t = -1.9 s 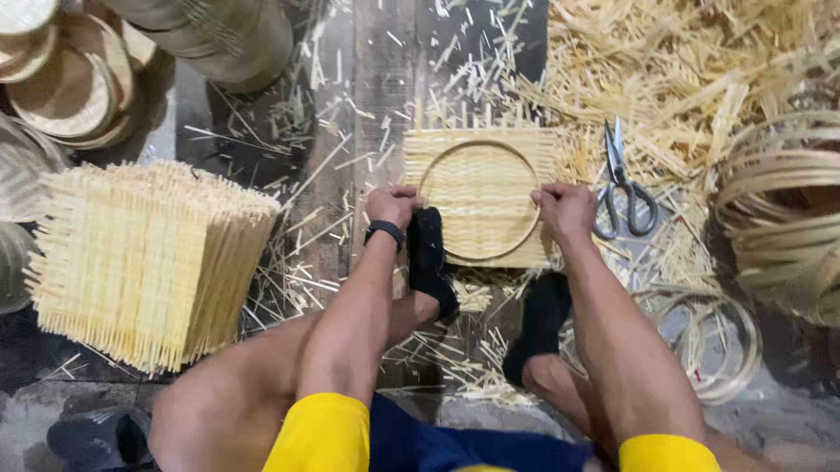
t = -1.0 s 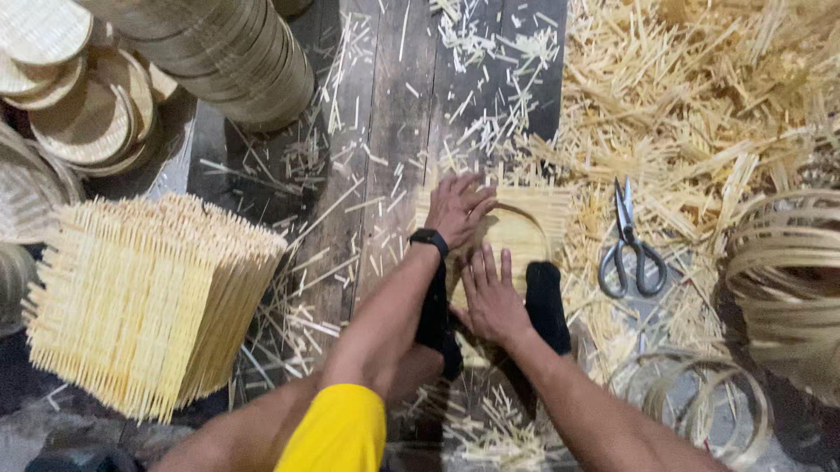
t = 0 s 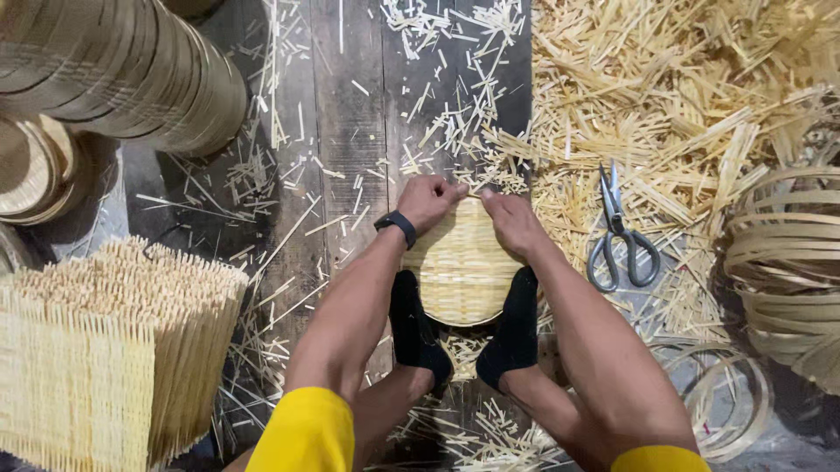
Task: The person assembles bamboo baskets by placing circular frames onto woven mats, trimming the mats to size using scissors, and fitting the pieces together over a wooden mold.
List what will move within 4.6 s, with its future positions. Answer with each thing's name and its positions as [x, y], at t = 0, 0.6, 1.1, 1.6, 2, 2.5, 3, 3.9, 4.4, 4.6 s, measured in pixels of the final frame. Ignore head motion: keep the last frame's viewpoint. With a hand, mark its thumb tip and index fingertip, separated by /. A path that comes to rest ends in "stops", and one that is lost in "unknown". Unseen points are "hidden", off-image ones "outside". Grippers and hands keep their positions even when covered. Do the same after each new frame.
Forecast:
woven bamboo mat: [465, 260] [462, 260] [480, 222] [450, 239] [464, 244] [467, 254] [466, 260] [461, 267] stops
thin bamboo hoop: [465, 262] [462, 263] [476, 215] [445, 236] [460, 243] [461, 256] [458, 257] [456, 265] stops
large metal scissors: [617, 231] [617, 231] [617, 231] [611, 222] [625, 268] [540, 249] [545, 241] [537, 235] [526, 240] [531, 239]
round wooden mold with handle: hidden hidden hidden [443, 235] [460, 242] [461, 252] [457, 256] [457, 263] stops
left hand: [465, 187]/[447, 201] [436, 193]/[424, 213] [465, 235]/[440, 214] [466, 262]/[412, 228] [489, 275]/[479, 232] [501, 275]/[464, 223] [488, 287]/[485, 229] [502, 270]/[458, 225] [486, 298]/[480, 241] [479, 306]/[487, 252]
right hand: [486, 191]/[489, 213] [492, 187]/[498, 221] [710, 269]/[729, 281] [601, 265]/[631, 247] [597, 301]/[607, 298] [554, 271]/[575, 254] [551, 258]/[574, 240] [542, 256]/[565, 234] [540, 256]/[562, 244] [546, 252]/[563, 234]

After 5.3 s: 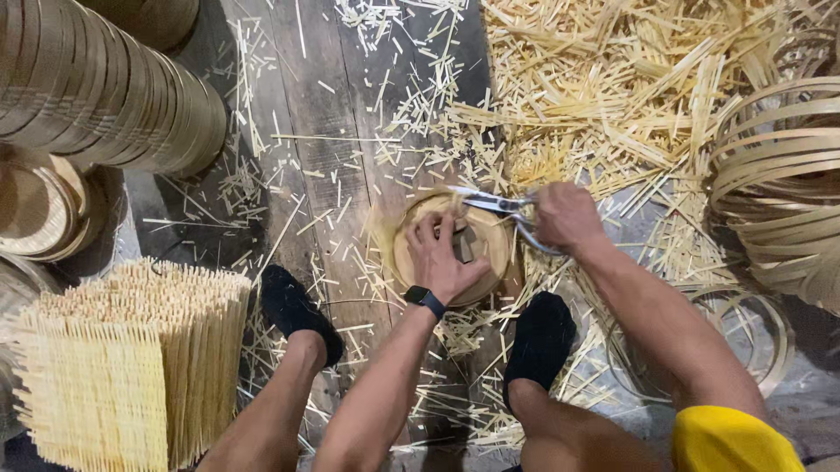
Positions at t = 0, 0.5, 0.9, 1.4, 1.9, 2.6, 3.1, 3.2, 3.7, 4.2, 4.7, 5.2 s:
large metal scissors: [512, 207] [528, 207] [512, 203] [505, 202] [506, 205] [536, 200] [587, 179] stops
round wooden mold with handle: [453, 246] [447, 245] [440, 242] [451, 246] [450, 250] [452, 255] [448, 264] [448, 264] [455, 261] [457, 257] [456, 244] [452, 234]
left hand: [480, 257]/[449, 208] [465, 258]/[460, 211] [476, 246]/[432, 208] [477, 272]/[463, 218] [466, 287]/[476, 235] [476, 277]/[480, 261] [429, 197]/[425, 204] [436, 201]/[430, 210] [459, 199]/[451, 195] [409, 242]/[403, 240] [408, 256]/[410, 253] [430, 278]/[427, 279]
right hand: [527, 219]/[552, 205] [529, 224]/[561, 208] [523, 222]/[554, 205] [519, 216]/[547, 189] [530, 219]/[549, 204] [543, 215]/[563, 206] [491, 230]/[498, 210] [520, 188]/[528, 182] [499, 237]/[510, 240] [506, 259]/[515, 262] [508, 268]/[507, 267] [500, 267]/[503, 273]

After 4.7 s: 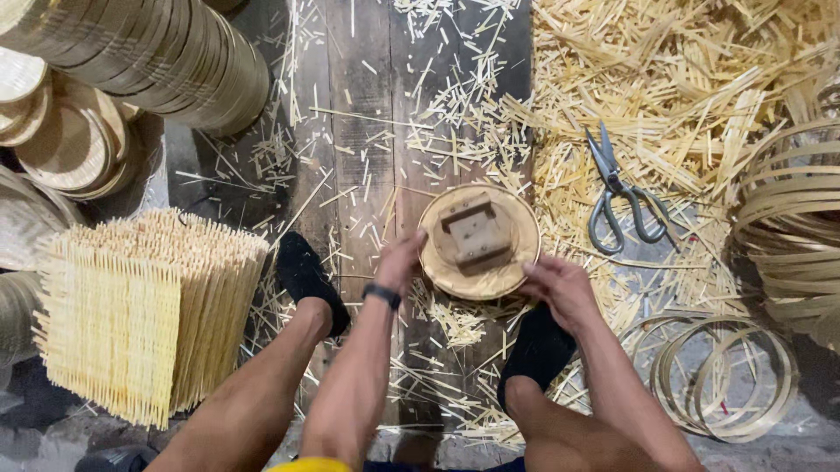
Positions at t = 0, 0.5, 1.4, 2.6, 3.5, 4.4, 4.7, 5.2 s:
woven bamboo mat: [479, 243] [474, 232] [442, 238] [470, 215] [421, 242] outside stops
thin bamboo hoop: [479, 243] [474, 232] [442, 238] [470, 215] [421, 242] outside stops
large metal scissors: [617, 190] [617, 190] [528, 218] [622, 199] stops
round wooden mold with handle: [476, 237] [473, 229] [441, 233] [483, 234] [561, 247] [426, 234] [426, 233] [428, 264]
woven bamboo mat: hidden hidden hidden hidden [119, 320] [119, 320] [116, 287] [330, 188]
left hand: [428, 243]/[429, 242] [445, 268]/[442, 270] [398, 231]/[395, 245] [445, 212]/[448, 201] [381, 259]/[386, 260] [298, 231]/[270, 199] [179, 311]/[122, 283] [348, 271]/[366, 242]
right hand: [525, 267]/[523, 266] [516, 267]/[518, 273] [539, 241]/[558, 222] [466, 248]/[477, 223] [598, 269]/[581, 252] [493, 244]/[488, 233] [489, 252]/[481, 246] [525, 225]/[505, 226]

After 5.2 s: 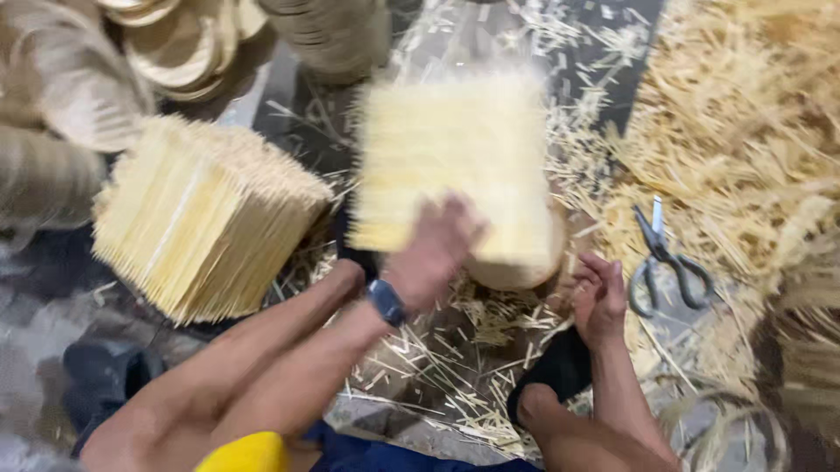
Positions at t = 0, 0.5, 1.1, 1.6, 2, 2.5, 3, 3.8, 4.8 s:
woven bamboo mat: [453, 168] [525, 251] [515, 241] [555, 232] stops
thin bamboo hoop: hidden hidden outside [815, 415] [741, 276] [615, 187] [616, 297] [592, 208] [572, 224]
left hand: [447, 244]/[481, 222] [476, 238]/[463, 224] [476, 234]/[472, 222] [513, 191]/[503, 173] [559, 160]/[578, 172] [497, 136]/[526, 137] [575, 203]/[596, 201] [533, 153]/[557, 179] [508, 137]/[503, 160]
right hand: [608, 265]/[586, 261] [578, 273]/[587, 270] [754, 440]/[794, 455] outside/[807, 465] [824, 255]/[778, 245] [614, 286]/[621, 267] [599, 222]/[615, 206] [642, 192]/[651, 181] [697, 187]/[657, 198]

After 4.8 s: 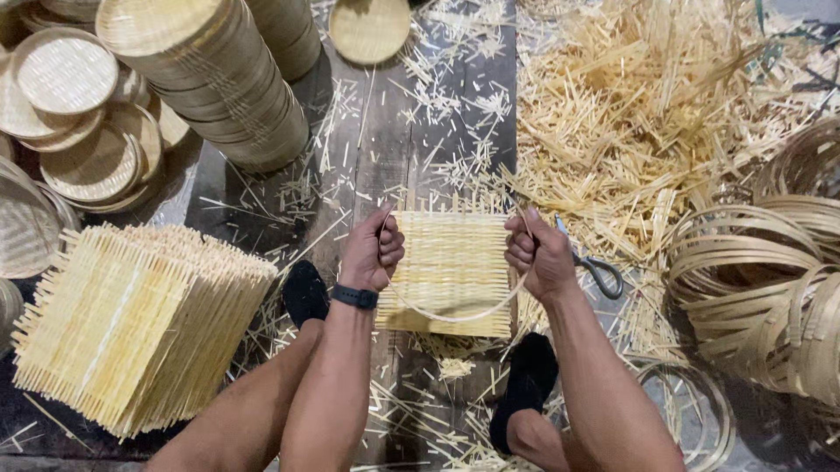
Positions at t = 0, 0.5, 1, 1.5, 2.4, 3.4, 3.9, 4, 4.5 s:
large metal scissors: [585, 265] [585, 265] [585, 265] [585, 265] [585, 265] [585, 265] [585, 265] [585, 265] [566, 264]
round wooden mold with handle: hidden hidden hidden hidden hidden hidden [461, 241] [452, 268] [444, 276]
woven bamboo mat: [446, 270] [446, 270] [446, 270] [446, 270] [468, 248] [447, 265] [466, 243] [457, 267] [451, 269]
thin bamboo hoop: [457, 262] [446, 273] [446, 271] [452, 273] [465, 262] [448, 270] [464, 246] [454, 271] [448, 274]
left hand: [385, 205]/[387, 224] [395, 264]/[392, 255] [395, 270]/[388, 263] [401, 274]/[395, 266] [461, 217]/[460, 205] [450, 207]/[444, 205] [462, 273]/[466, 250] [451, 312]/[459, 291] [476, 284]/[440, 240]
right hand: [531, 211]/[509, 226] [495, 266]/[502, 257] [496, 266]/[500, 260] [500, 261]/[506, 258] [434, 311]/[443, 269] [464, 214]/[467, 223] [614, 255]/[630, 255] [601, 276]/[611, 277] [567, 298]/[575, 288]

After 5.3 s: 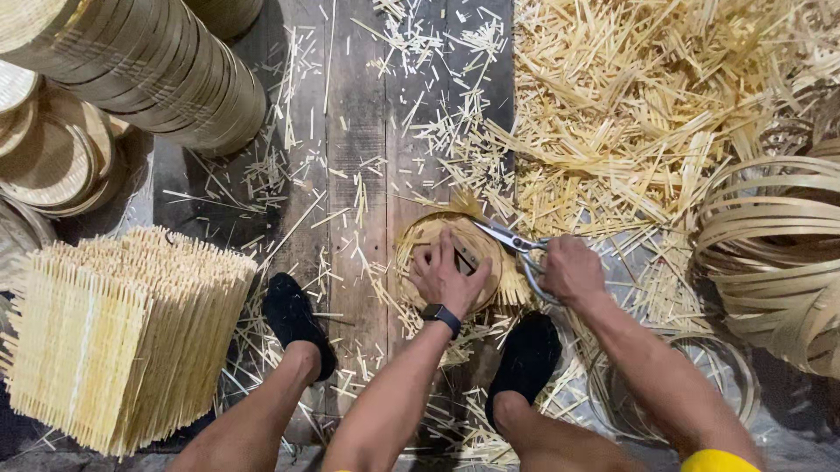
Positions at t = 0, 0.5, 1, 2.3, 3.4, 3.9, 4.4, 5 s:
large metal scissors: [521, 246] [526, 239] [527, 241] [516, 238] [525, 245] [518, 243] [509, 243] [598, 222]
round wooden mold with handle: [451, 262] [455, 264] [459, 265] [465, 271] [448, 271] [460, 273] [452, 271] [460, 283]
woven bamboo mat: [453, 260] [456, 264] [459, 264] [462, 270] [449, 268] [461, 273] [452, 270] [460, 283]
thin bamboo hoop: [451, 262] [455, 264] [459, 265] [465, 271] [448, 271] [460, 273] [452, 271] [460, 283]
left hand: [491, 265]/[445, 225] [486, 279]/[463, 229] [481, 293]/[482, 243] [473, 289]/[462, 235] [477, 289]/[438, 240] [475, 300]/[462, 238] [475, 302]/[463, 243] [464, 263]/[431, 244]
right hand: [541, 267]/[556, 252] [545, 253]/[558, 244] [534, 253]/[559, 236] [532, 254]/[556, 234] [534, 255]/[557, 240] [534, 255]/[557, 241] [524, 257]/[548, 236] [575, 258]/[605, 247]

